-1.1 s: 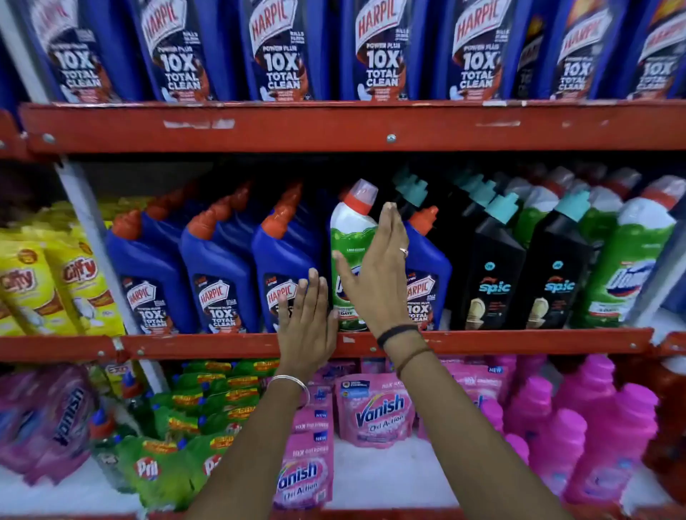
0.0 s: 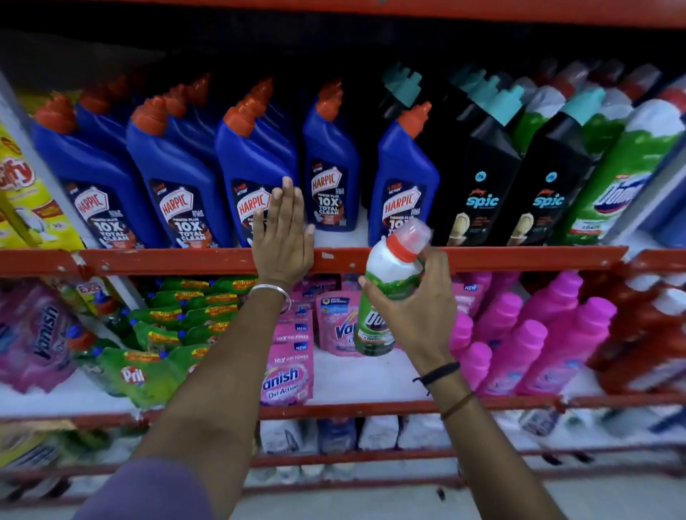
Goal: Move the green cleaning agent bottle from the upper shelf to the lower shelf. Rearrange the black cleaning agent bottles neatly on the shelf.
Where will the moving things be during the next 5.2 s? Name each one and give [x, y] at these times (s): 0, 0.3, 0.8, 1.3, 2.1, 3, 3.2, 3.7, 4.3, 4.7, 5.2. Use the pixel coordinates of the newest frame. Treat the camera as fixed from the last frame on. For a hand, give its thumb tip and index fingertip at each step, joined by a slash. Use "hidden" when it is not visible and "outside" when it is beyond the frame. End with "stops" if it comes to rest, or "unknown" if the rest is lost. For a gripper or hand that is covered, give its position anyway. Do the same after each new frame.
green Domex bottle: [388, 287] [373, 341] [372, 350] stops
blue Harpic bottle: [403, 184] [403, 184] [403, 184] [399, 180] [325, 184] [335, 185] stops
black Spic bottle with teal cap: [549, 177] [549, 177] [549, 177] [549, 177] [549, 177] [538, 180] [541, 179] [572, 148] [407, 174] stops
right hand: [362, 277]/[406, 253] [355, 333]/[386, 311] [350, 342]/[389, 318] [375, 170]/[430, 141] [300, 155]/[337, 140] [548, 126]/[600, 117] [529, 145]/[578, 125] [556, 100]/[642, 66] [386, 138]/[432, 116] [380, 137]/[427, 116] [374, 285]/[414, 265]

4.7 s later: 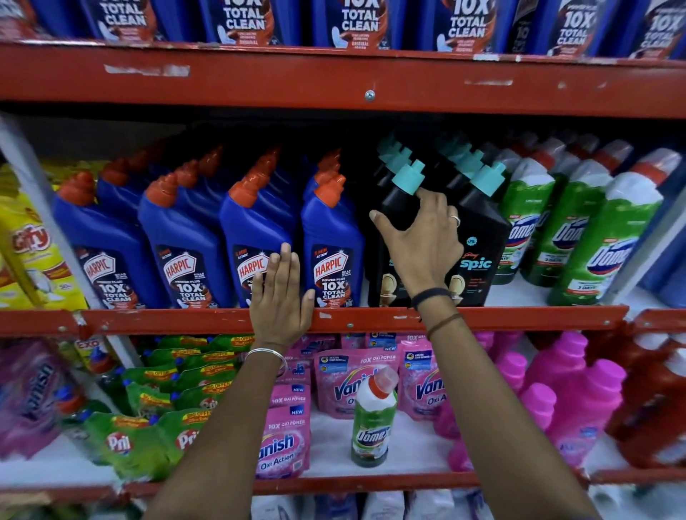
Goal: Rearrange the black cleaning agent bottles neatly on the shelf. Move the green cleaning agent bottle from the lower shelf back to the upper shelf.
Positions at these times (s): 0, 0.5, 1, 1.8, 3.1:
green Domex bottle: [374, 418] [374, 418] [374, 413] [538, 285] [549, 232]
right hand: [374, 208]/[417, 187] [371, 349]/[412, 327] [350, 418]/[388, 400] [504, 272]/[583, 248] [526, 221]/[591, 213]

